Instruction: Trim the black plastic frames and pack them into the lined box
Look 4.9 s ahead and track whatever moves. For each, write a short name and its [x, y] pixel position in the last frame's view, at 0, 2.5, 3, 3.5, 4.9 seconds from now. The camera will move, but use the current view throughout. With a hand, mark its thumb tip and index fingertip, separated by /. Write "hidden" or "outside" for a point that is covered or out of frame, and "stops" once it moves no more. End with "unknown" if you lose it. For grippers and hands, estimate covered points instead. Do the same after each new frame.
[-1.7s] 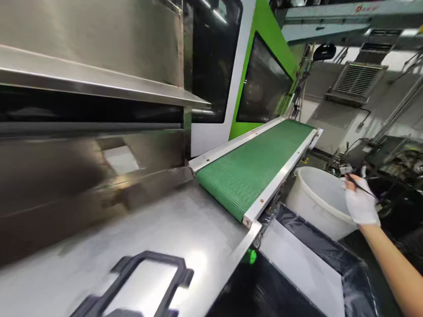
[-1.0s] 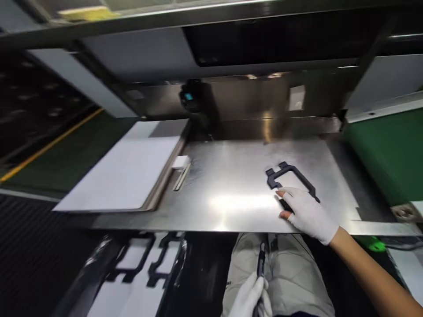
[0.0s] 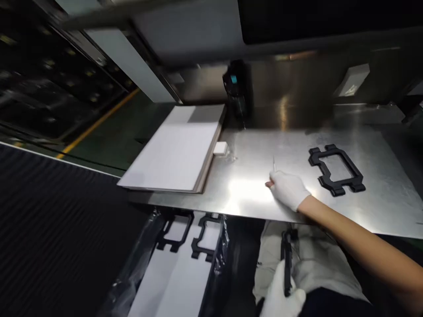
black plastic frame: [288, 262] [306, 264] [304, 264] [301, 270] [292, 281]
metal utility knife: [274, 171] [312, 288] [316, 284] [318, 255] [326, 301]
left hand: [308, 293]/[295, 267] [324, 292]/[321, 292] [323, 292]/[320, 284] [296, 285]/[306, 268] [320, 301]/[310, 309]
right hand: [266, 181]/[270, 184] [312, 288]/[306, 300] [317, 287]/[317, 298] [312, 263]/[307, 256] [324, 299]/outside

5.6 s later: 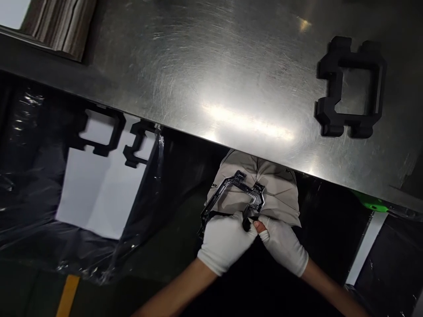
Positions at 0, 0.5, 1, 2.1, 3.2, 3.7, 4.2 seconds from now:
black plastic frame: [231, 204] [230, 205] [201, 207] [295, 133] [207, 169] [205, 189] hidden
metal utility knife: [254, 222] [255, 219] [302, 211] [289, 136] [305, 140] stops
left hand: [252, 221]/[238, 224] [251, 216]/[237, 224] [185, 216]/[187, 266] [287, 115]/[259, 166] [149, 148]/[180, 194] [188, 174]/[190, 185] unknown
right hand: [253, 220]/[252, 231] [255, 217]/[258, 233] [307, 216]/[299, 229] [301, 143]/[291, 151] [281, 137]/[231, 140] [221, 199]/[215, 196] [239, 175]/[233, 173]

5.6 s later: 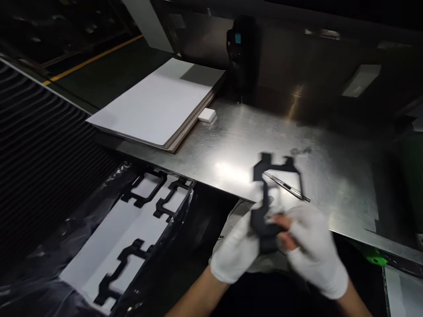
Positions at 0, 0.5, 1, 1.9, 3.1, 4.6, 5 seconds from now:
black plastic frame: [276, 201] [211, 251] [262, 245] [261, 245] [249, 254] [248, 245] [254, 259]
metal utility knife: [288, 187] [277, 183] [270, 265] [262, 267] [269, 284] [278, 275] [257, 275]
left hand: [243, 220]/[270, 212] [211, 273]/[216, 270] [268, 279]/[268, 269] [270, 277]/[266, 275] [261, 281]/[258, 277] [257, 258]/[254, 283] [245, 240]/[246, 294]
right hand: [284, 228]/[276, 219] [281, 186]/[282, 185] [270, 265]/[274, 283] [261, 267]/[258, 279] [269, 284]/[273, 310] [275, 275]/[273, 298] [254, 273]/[257, 294]

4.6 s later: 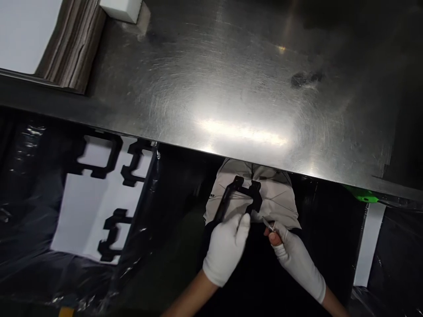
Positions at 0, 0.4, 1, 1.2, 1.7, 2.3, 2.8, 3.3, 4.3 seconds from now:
black plastic frame: [237, 205] [244, 221] [244, 220] [242, 219] [191, 200] [270, 120] [277, 124] [286, 127] [247, 160]
metal utility knife: [270, 227] [249, 229] [254, 220] [260, 218] [319, 185] [271, 151] [281, 142] [290, 135] [343, 134]
left hand: [247, 215]/[247, 234] [231, 204]/[238, 249] [228, 204]/[247, 237] [227, 203]/[247, 235] [185, 172]/[199, 231] [276, 100]/[274, 140] [281, 106]/[281, 145] [300, 108]/[286, 150] [230, 126]/[214, 185]
right hand: [267, 231]/[265, 243] [246, 230]/[250, 240] [251, 220]/[254, 233] [260, 218]/[263, 230] [320, 188]/[318, 209] [275, 152]/[268, 147] [285, 145]/[278, 146] [294, 144]/[285, 143] [317, 135]/[268, 141]

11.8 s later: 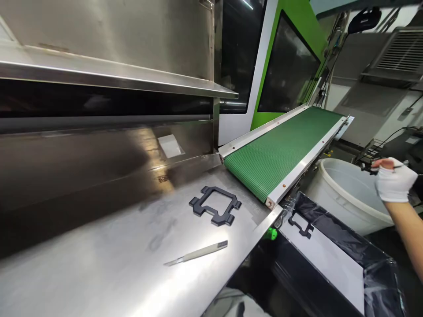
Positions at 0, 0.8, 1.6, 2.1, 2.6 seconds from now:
metal utility knife: [197, 254] [197, 249] outside outside outside
right hand: [377, 160]/[368, 170] [201, 257]/[203, 254] outside outside outside

